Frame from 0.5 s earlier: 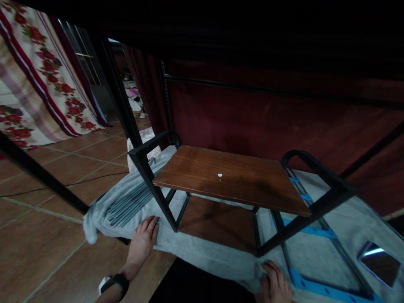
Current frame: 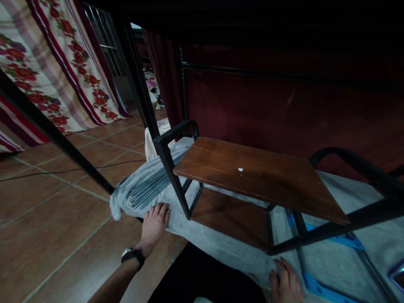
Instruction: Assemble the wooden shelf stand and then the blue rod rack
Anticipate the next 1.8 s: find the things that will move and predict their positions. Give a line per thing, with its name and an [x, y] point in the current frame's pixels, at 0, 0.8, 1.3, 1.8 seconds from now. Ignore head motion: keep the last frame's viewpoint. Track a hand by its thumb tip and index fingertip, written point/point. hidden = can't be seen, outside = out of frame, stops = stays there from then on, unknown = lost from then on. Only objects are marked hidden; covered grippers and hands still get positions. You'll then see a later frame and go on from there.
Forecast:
left hand: [169, 212]/[168, 206] [170, 201]/[173, 198] [155, 174]/[157, 171] [161, 126]/[164, 133]
right hand: [271, 274]/[275, 264] [284, 276]/[276, 271] [341, 280]/[334, 283] outside

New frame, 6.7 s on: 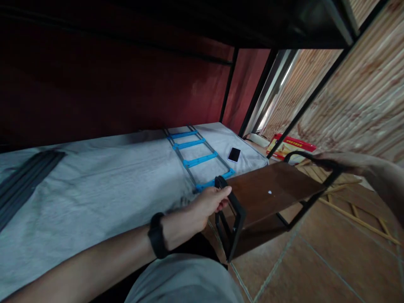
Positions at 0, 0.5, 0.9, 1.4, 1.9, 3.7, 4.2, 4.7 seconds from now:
wooden shelf stand with black frame: [268, 202] [240, 198] [237, 193] [238, 191] [239, 192] [228, 191] stops
left hand: [235, 187]/[230, 199] [227, 205]/[222, 213] [228, 201]/[224, 207] [230, 201]/[229, 204] [230, 204]/[229, 206] unknown

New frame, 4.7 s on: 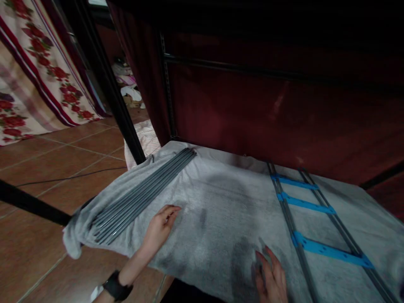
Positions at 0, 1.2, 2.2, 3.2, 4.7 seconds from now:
ladder-shaped side frame with blue crossbars: [322, 236] [335, 234] [234, 218] [206, 207] [201, 207]
right hand: [257, 273]/[256, 256] [327, 247]/[324, 243] unknown

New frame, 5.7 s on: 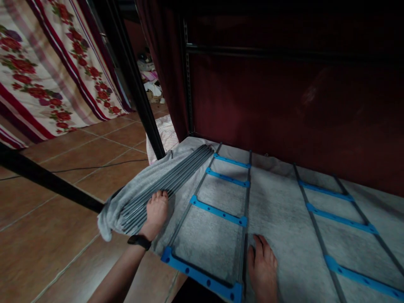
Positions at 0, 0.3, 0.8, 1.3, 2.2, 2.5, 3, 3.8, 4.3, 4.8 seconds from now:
gray metal rod: hidden hidden hidden [183, 193] [347, 169] [323, 146] [299, 141] [289, 140] [282, 137] [293, 115]
left hand: [163, 199]/[166, 197] [163, 196]/[165, 194] [167, 195]/[169, 197] [172, 199]/[173, 195] [229, 210]/[231, 210] [231, 220]/[230, 216] [231, 221]/[230, 217] [231, 219]/[230, 217] [231, 221]/[229, 219] [230, 220]/[231, 215]
right hand: [250, 251]/[254, 237] [250, 250]/[253, 238] [251, 249]/[253, 237] [259, 249]/[257, 236] [304, 172]/[300, 182] [277, 159]/[277, 168] [258, 158]/[263, 168] [254, 158]/[260, 168] [251, 158]/[258, 165] [252, 156]/[257, 164]

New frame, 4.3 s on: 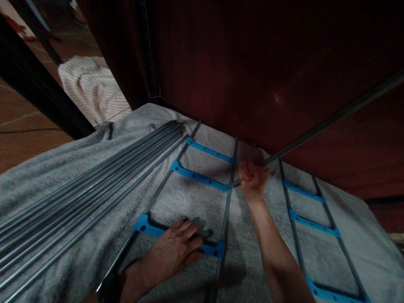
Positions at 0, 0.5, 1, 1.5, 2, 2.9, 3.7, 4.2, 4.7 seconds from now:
gray metal rod: [309, 135] [354, 94] [373, 92] [346, 111] [371, 88] [385, 128] [380, 103] stops
gray metal rod: hidden hidden hidden hidden hidden hidden [138, 175] [250, 179] outside
left hand: [202, 255]/[199, 248] [201, 254]/[203, 244] [202, 255]/[203, 241] [202, 255]/[204, 240] [201, 263]/[201, 247] [148, 234]/[156, 230] [116, 192]/[126, 183] [240, 189]/[248, 180] [192, 188]/[197, 181]
right hand: [247, 162]/[255, 174] [250, 158]/[253, 171] [238, 165]/[241, 179] [237, 166]/[239, 179] [239, 166]/[240, 179] [239, 187]/[240, 201] [250, 208]/[252, 196] [277, 171]/[273, 173] outside/[381, 173]

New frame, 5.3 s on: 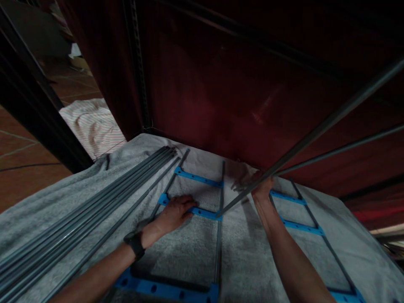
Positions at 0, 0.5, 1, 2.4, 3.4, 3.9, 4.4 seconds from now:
gray metal rod: [309, 162] [282, 149] hidden [281, 112] [272, 110] [271, 112] [262, 121]
left hand: [191, 214]/[197, 207] [191, 214]/[198, 207] [190, 213]/[197, 207] [189, 213]/[199, 206] [187, 213]/[199, 206] [189, 213]/[198, 206] [159, 224]/[162, 209]
right hand: [264, 167]/[262, 179] [241, 160]/[241, 170] unknown

